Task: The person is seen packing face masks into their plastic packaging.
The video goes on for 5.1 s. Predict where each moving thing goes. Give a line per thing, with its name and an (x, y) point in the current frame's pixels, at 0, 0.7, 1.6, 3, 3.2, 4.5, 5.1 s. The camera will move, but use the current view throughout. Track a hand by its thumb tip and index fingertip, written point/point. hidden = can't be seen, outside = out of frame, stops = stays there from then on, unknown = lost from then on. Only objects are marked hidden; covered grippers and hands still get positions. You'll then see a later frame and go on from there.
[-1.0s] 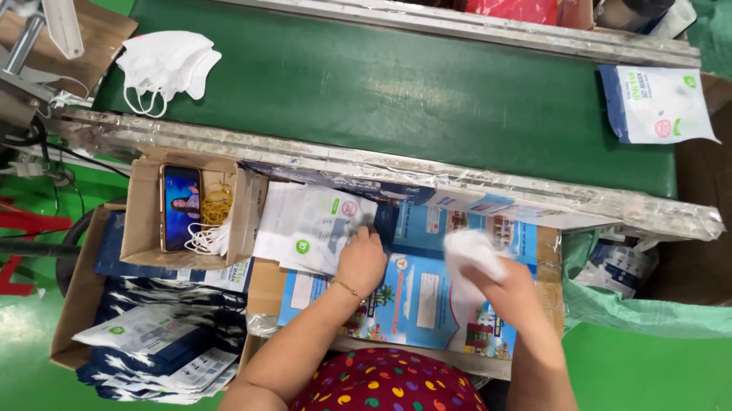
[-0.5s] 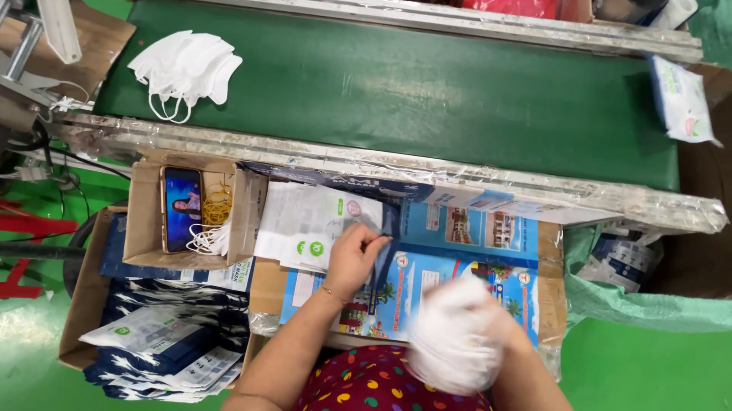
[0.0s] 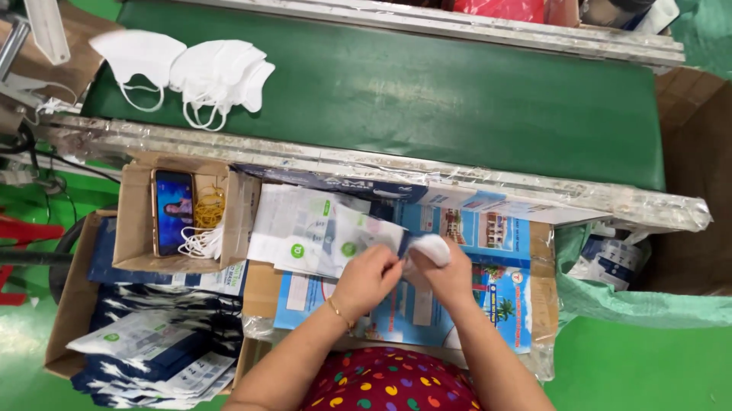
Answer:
stack of white face masks: (428, 253) (418, 278) hidden hidden hidden hidden hidden
white and navy plastic mask pouch: (366, 242) (391, 295) (399, 299) (626, 92) stops
stack of white face masks: (222, 75) (222, 75) (222, 75) (423, 256) (426, 263) (457, 257) (419, 262)
white and navy plastic mask pouch: (313, 232) (313, 232) (313, 232) (313, 232) (313, 232) (313, 232) (367, 230)
left hand: (401, 266)/(392, 264) (403, 268)/(397, 261) (401, 279)/(396, 271) (399, 295)/(419, 226) (410, 281)/(427, 227) (368, 243)/(366, 227) (391, 266)/(380, 263)
right hand: (414, 253)/(423, 243) (423, 301)/(412, 294) (415, 280)/(424, 276) (415, 280)/(438, 235) (410, 280)/(421, 243) (467, 259)/(466, 250) (412, 261)/(417, 248)

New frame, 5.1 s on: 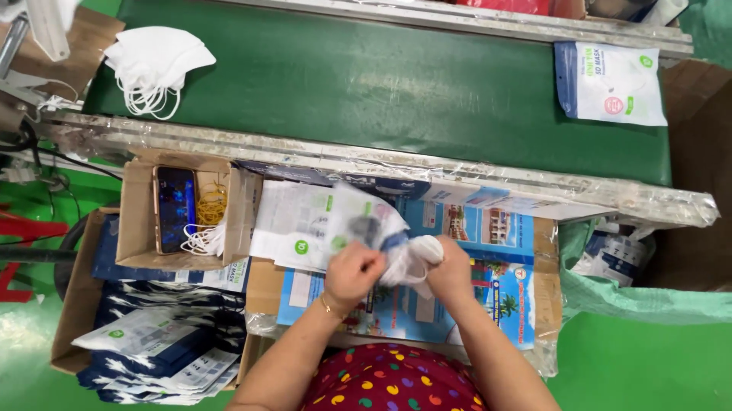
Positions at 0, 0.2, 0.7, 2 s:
stack of white face masks: (419, 258) (432, 251) (417, 260) hidden
white and navy plastic mask pouch: (365, 227) (364, 240) (379, 298) (409, 281)
left hand: (391, 263)/(380, 260) (407, 266)/(400, 265) (390, 270)/(386, 254) (410, 279)/(403, 273)
right hand: (412, 257)/(417, 244) (418, 255)/(419, 250) (421, 285)/(410, 269) (415, 276)/(412, 268)

